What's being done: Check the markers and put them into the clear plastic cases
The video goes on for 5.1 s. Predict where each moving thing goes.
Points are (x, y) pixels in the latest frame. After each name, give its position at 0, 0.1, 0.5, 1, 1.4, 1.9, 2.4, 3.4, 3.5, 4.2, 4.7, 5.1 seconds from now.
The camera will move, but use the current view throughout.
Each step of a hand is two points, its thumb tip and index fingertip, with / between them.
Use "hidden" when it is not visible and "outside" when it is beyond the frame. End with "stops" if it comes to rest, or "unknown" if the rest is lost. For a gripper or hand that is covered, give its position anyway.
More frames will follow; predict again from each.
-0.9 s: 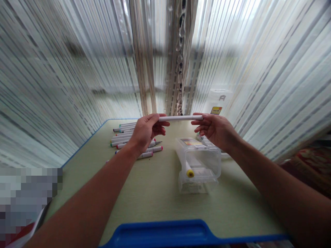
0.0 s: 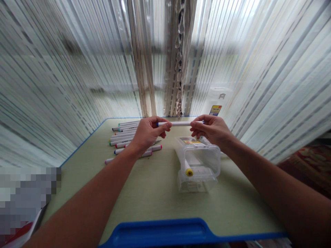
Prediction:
left hand: (175, 125)/(170, 125) (175, 124)/(170, 125) (169, 118)/(167, 121) (162, 115)/(168, 116) (169, 120)/(169, 120) (175, 123)/(169, 123) (165, 116)/(167, 118) (174, 121)/(169, 123) (175, 124)/(169, 124) (170, 119)/(168, 121) (163, 115)/(167, 118) (167, 118)/(168, 118)
right hand: (190, 124)/(193, 124) (191, 123)/(193, 123) (194, 117)/(192, 119) (199, 113)/(193, 116) (195, 117)/(193, 119) (192, 122)/(193, 122) (197, 116)/(193, 117) (192, 120)/(192, 120) (192, 121)/(193, 121) (196, 116)/(193, 118) (201, 116)/(193, 116) (196, 118)/(193, 117)

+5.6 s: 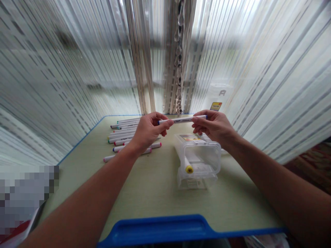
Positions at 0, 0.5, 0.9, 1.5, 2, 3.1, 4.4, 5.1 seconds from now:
left hand: (176, 122)/(168, 122) (172, 117)/(169, 118) (165, 112)/(169, 114) (158, 113)/(167, 113) (166, 115)/(167, 115) (167, 117)/(166, 114) stops
right hand: (192, 119)/(194, 118) (194, 116)/(193, 116) (198, 112)/(194, 112) (202, 112)/(194, 110) (201, 110)/(194, 111) (195, 115)/(194, 112) stops

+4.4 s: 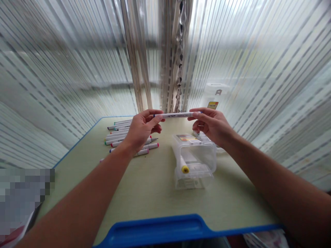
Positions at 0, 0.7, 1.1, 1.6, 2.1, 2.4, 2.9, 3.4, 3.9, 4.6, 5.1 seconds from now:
right hand: (192, 114)/(191, 113) (192, 115)/(190, 113) (191, 117)/(190, 113) (191, 114)/(191, 118) (192, 111)/(190, 121) (189, 118)/(189, 117) (188, 121)/(189, 117) (186, 123)/(186, 119) (184, 126)/(182, 121) (184, 125)/(182, 121) (184, 123)/(183, 122)

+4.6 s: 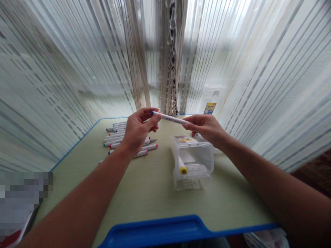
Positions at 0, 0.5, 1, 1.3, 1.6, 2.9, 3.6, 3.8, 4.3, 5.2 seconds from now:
white marker with blue ends: (173, 118) (173, 119) (173, 119) (174, 121) (175, 122) (174, 121) (171, 118) (172, 117) (172, 118) (179, 122)
left hand: (165, 117)/(160, 112) (163, 117)/(159, 114) (163, 118)/(159, 116) (168, 123)/(164, 122) (169, 124)/(165, 124) (166, 119)/(163, 122) (162, 116)/(160, 115) (162, 114)/(160, 112) (166, 116)/(162, 110) (179, 125)/(173, 116)
right hand: (182, 126)/(180, 123) (182, 124)/(181, 123) (183, 123)/(182, 123) (184, 120)/(184, 122) (185, 120)/(185, 122) (185, 120)/(184, 119) (185, 119)/(184, 121) (183, 125)/(182, 120) (181, 130)/(181, 125) (181, 131)/(181, 127)

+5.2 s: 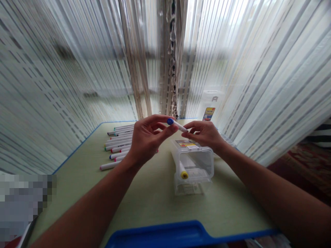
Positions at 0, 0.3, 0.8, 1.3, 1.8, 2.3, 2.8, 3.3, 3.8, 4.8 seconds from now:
white marker with blue ends: (179, 127) (173, 123) (175, 126) (184, 132) (185, 132) (184, 135) (185, 133) (185, 133) (186, 132) (179, 128)
left hand: (180, 130)/(174, 121) (168, 119)/(161, 119) (177, 127)/(166, 124) (187, 145)/(185, 137) (186, 145)/(187, 138) (186, 144)/(187, 139) (183, 143)/(187, 138) (183, 143)/(186, 138) (181, 143)/(185, 138) (164, 132)/(165, 129)
right hand: (181, 135)/(181, 131) (182, 133)/(181, 127) (183, 133)/(184, 131) (190, 129)/(185, 126) (191, 128)/(185, 125) (185, 131)/(182, 128) (188, 127)/(183, 125) (188, 128)/(183, 125) (192, 124)/(188, 121) (183, 132)/(184, 126)

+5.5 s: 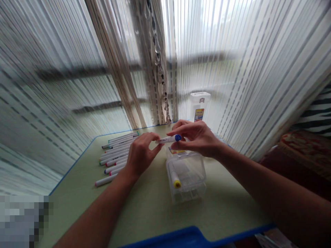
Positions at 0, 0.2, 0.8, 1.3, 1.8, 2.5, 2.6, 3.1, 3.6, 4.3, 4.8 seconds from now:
white marker with blue ends: (167, 140) (169, 140) (170, 139) (169, 135) (169, 135) (170, 130) (170, 129) (178, 134) (189, 143) (225, 161) hidden
left hand: (162, 143)/(160, 142) (165, 144)/(160, 145) (165, 144)/(160, 144) (164, 143)/(160, 142) (163, 142)/(160, 141) (159, 138)/(155, 136) (159, 138)/(155, 136) (161, 142)/(162, 136) (164, 146)/(166, 138) (160, 140)/(162, 134) (164, 143)/(167, 138)
right hand: (171, 149)/(166, 136) (172, 148)/(167, 134) (173, 146)/(169, 134) (175, 137)/(174, 127) (175, 137)/(174, 127) (177, 133)/(176, 122) (178, 129)/(178, 120) (195, 138)/(192, 129) (203, 151)/(201, 141) (258, 215)/(258, 186) unknown

